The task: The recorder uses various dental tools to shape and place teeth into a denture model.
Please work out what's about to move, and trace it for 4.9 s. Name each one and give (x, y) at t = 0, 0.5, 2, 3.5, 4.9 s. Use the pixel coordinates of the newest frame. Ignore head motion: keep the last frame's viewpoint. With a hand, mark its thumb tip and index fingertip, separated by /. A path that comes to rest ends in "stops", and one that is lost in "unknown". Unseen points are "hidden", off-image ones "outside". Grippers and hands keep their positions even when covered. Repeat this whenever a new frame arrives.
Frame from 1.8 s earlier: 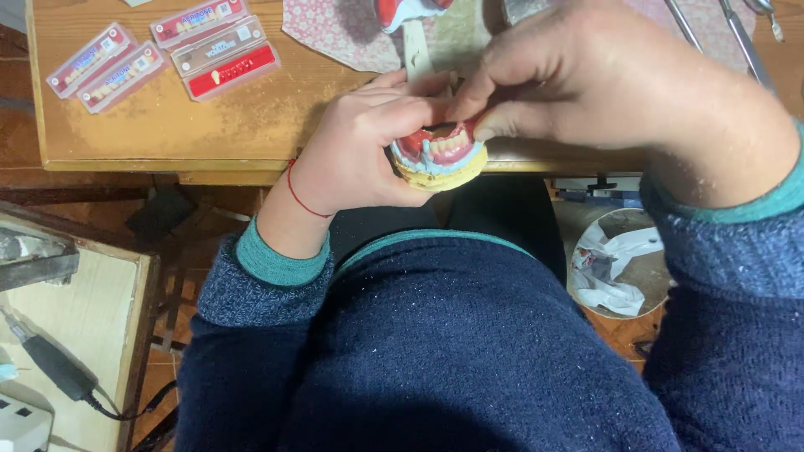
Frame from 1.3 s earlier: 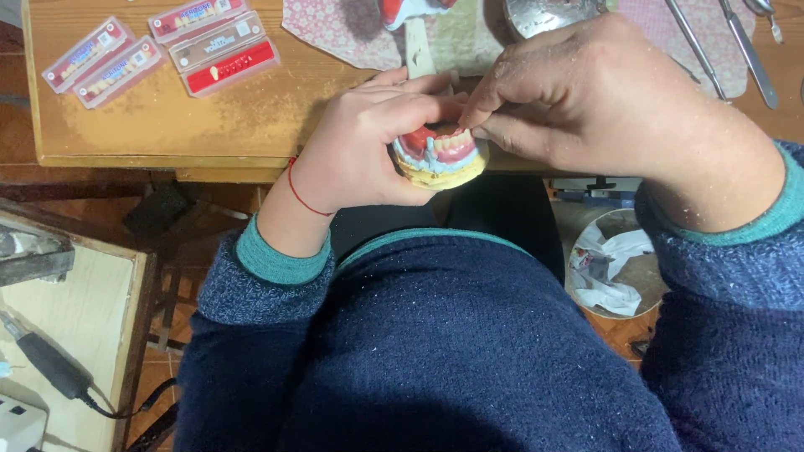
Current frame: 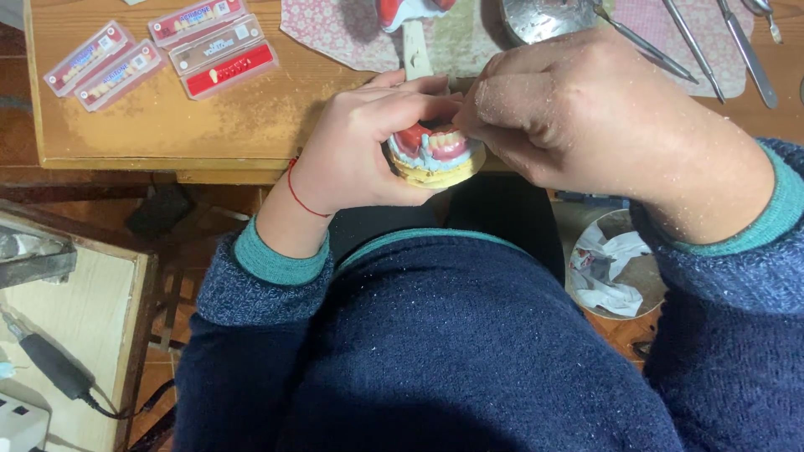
denture model on hinged articulator: (432, 144) (434, 148) (436, 149) (433, 106) (447, 122)
left hand: (439, 176)/(456, 108) (437, 177)/(448, 115) (436, 182)/(449, 112) outside (428, 103)/(439, 58)
right hand: (483, 144)/(476, 125) (474, 137)/(474, 127) (475, 136)/(476, 131) (465, 195)/(510, 88) (470, 200)/(490, 75)

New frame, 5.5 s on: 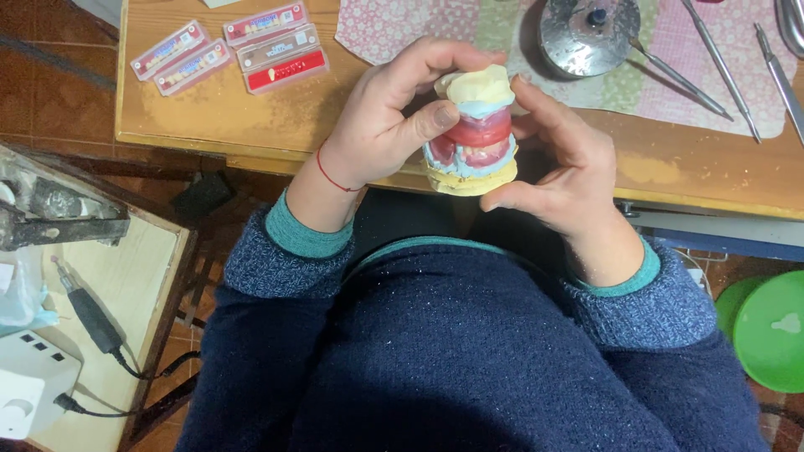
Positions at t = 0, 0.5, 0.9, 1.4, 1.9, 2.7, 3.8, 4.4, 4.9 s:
denture model on hinged articulator: (472, 131) (472, 129) (494, 103) (518, 109) (514, 109) (493, 104) (475, 93) stops
translucent plastic alcohol torch bottle: hidden hidden hidden outside outside outside (542, 182) (548, 178) outside
left hand: (456, 111)/(472, 69) (446, 105)/(472, 62) (477, 85)/(492, 23) (517, 84)/(533, 20) (509, 87)/(529, 23) (460, 72)/(484, 7) (451, 82)/outside (450, 86)/(442, 1) (454, 87)/(434, 1)
right hand: (487, 206)/(518, 89) (492, 203)/(523, 87) (532, 166)/(546, 61) (550, 160)/(547, 65) (544, 165)/(545, 63) (502, 178)/(567, 64) (530, 219)/(558, 155) (533, 203)/(562, 152) outside

